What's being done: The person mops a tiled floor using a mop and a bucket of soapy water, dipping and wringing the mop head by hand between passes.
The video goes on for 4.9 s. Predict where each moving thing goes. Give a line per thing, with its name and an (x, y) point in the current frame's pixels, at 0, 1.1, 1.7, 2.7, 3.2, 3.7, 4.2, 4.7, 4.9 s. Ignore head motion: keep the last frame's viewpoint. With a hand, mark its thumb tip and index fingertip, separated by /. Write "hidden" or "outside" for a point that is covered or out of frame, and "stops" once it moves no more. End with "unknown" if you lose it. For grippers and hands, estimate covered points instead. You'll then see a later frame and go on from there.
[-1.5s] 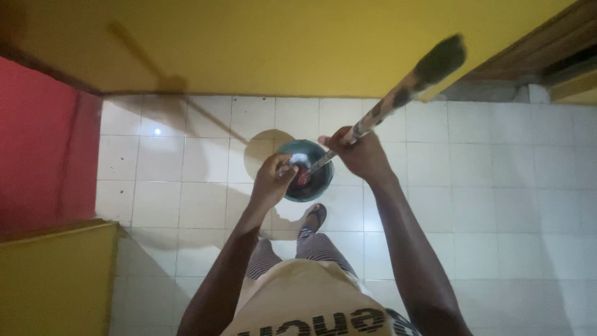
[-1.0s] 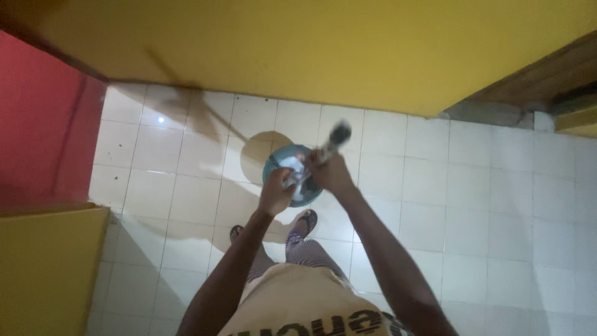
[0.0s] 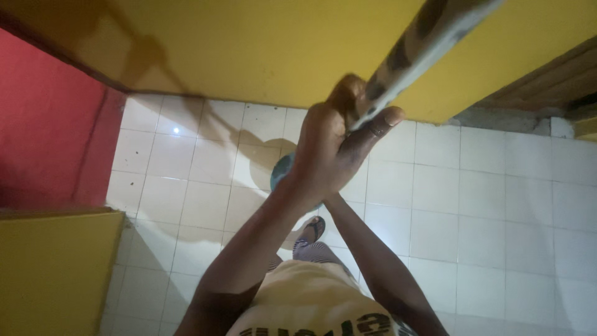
string mop with spotted handle: (366, 107) (343, 191) (356, 223) (331, 231) (333, 234) (337, 231) (323, 229) (322, 222) (328, 225)
left hand: (393, 121)/(369, 109) (361, 207)/(366, 208) (332, 181)/(346, 188) (321, 191)/(341, 197) (336, 197)/(334, 205) (338, 193)/(337, 200) (316, 190)/(334, 195) (324, 197)/(329, 201) (332, 197)/(330, 200)
right hand: (310, 164)/(310, 149) (348, 194)/(354, 190) (346, 193)/(344, 205) (352, 185)/(329, 176) (329, 171)/(325, 167) (312, 180)/(310, 169) (344, 171)/(330, 161) (335, 161)/(327, 156) (323, 162)/(319, 159)

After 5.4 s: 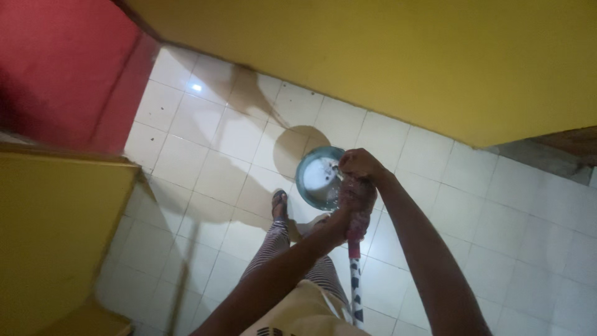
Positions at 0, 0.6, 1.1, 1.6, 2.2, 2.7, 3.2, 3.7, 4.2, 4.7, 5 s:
string mop with spotted handle: (354, 241) (359, 236) (358, 235) (358, 234) (346, 230) (359, 229) (330, 200) (278, 229) (91, 239) (80, 294) (34, 331)
left hand: (362, 198)/(365, 210) (363, 196)/(364, 197) (362, 197)/(364, 199) (359, 197)/(363, 199) (353, 191)/(355, 197) (348, 187)/(346, 186) (309, 202)/(309, 200) (198, 230)/(202, 220) (129, 251)/(122, 239) (77, 259)/(73, 252) outside/(2, 332)
right hand: (342, 169)/(342, 167) (338, 164)/(347, 162) (334, 156)/(347, 161) (337, 156)/(346, 160) (353, 163)/(356, 151) (352, 233)/(354, 221) (334, 215)/(338, 210) (286, 244)/(274, 233) (80, 244)/(81, 239) outside (60, 302)/(46, 295)

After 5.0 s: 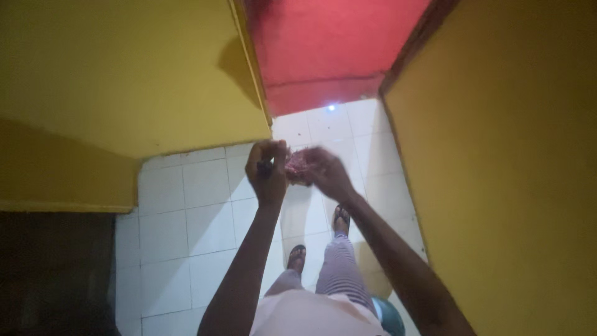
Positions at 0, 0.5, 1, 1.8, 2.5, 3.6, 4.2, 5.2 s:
string mop with spotted handle: (289, 168) (308, 181) (315, 162) (342, 145) (357, 167) (385, 179) (340, 176) (368, 173)
left hand: (284, 146)/(280, 150) (339, 197)/(337, 215) (354, 168)/(355, 182) (358, 141)/(359, 166) (378, 164)/(375, 187) (402, 164)/(386, 188) (369, 123)/(360, 153) (394, 134)/(381, 164)
right hand: (301, 167)/(298, 155) (288, 176)/(292, 179) (288, 161)/(295, 162) (322, 144)/(325, 147) (333, 167)/(331, 165) (355, 164)/(352, 167) (329, 177)/(330, 180) (327, 173)/(325, 175)

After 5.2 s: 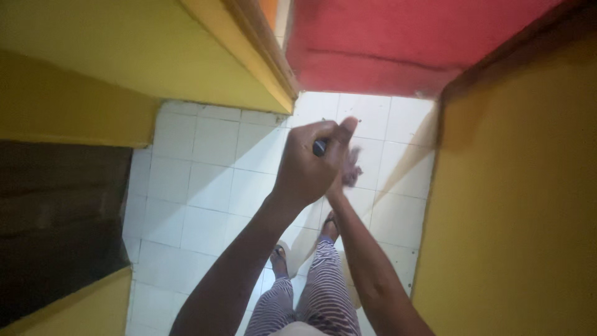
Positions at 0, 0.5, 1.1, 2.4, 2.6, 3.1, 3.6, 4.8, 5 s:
string mop with spotted handle: (343, 168) (320, 160) (316, 158) (271, 215) (274, 215) (273, 186) (286, 181) (239, 154) (218, 161)
left hand: (350, 125)/(335, 156) (340, 140)/(324, 175) (325, 140)/(316, 176) (280, 139)/(292, 142) (292, 141)/(295, 152) (320, 158)/(310, 157) (312, 183)/(309, 183) (260, 142)/(253, 147) (232, 147)/(227, 154)
right hand: (314, 160)/(313, 162) (321, 152)/(308, 157) (321, 171)/(307, 186) (306, 199)/(307, 186) (312, 171)/(310, 161) (282, 167)/(283, 157) (283, 190)/(286, 197) (235, 162)/(240, 169) (222, 163)/(223, 172)

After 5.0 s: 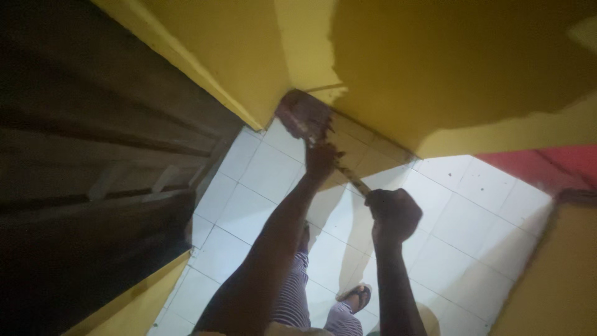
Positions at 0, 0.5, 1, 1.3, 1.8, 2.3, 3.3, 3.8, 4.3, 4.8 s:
string mop with spotted handle: (341, 169) (361, 171) (395, 196) (364, 180) (304, 176) (396, 211) (325, 154) (325, 151) (361, 188) (509, 289)
left hand: (344, 153)/(333, 155) (390, 184)/(383, 182) (424, 214)/(402, 212) (376, 186)/(357, 186) (322, 179)/(313, 180) (407, 222)/(392, 221) (326, 157)/(317, 157) (334, 168)/(322, 168) (366, 195)/(357, 195) (534, 316)/(488, 304)
right hand: (377, 193)/(372, 201) (436, 209)/(429, 238) (485, 252)/(488, 261) (432, 205)/(427, 218) (361, 186)/(354, 196) (448, 242)/(441, 267) (381, 162)/(373, 178) (361, 155)/(361, 177) (391, 178)/(446, 171) outside

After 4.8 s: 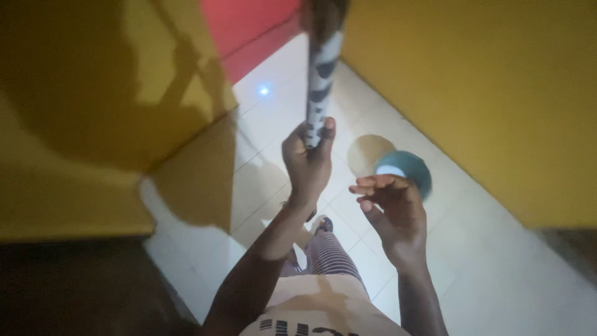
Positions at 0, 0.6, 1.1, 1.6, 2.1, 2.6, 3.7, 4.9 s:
string mop with spotted handle: (313, 131) (449, 85) (400, 123) (408, 114) (444, 109) (436, 124) (472, 185) outside
teal plastic bucket: (403, 175) (403, 175) (403, 175) (403, 175) (411, 167) (411, 170) (408, 260) outside
left hand: (330, 122)/(326, 144) (479, 54)/(465, 78) (409, 111)/(402, 121) (405, 106)/(399, 115) (434, 93)/(424, 108) (428, 115)/(420, 128) (508, 197)/(477, 197) outside
right hand: (368, 202)/(380, 182) (472, 203)/(475, 201) (441, 164)/(442, 163) (395, 189)/(394, 193) (411, 178)/(414, 182) (424, 181)/(414, 187) (427, 262)/(415, 264) outside

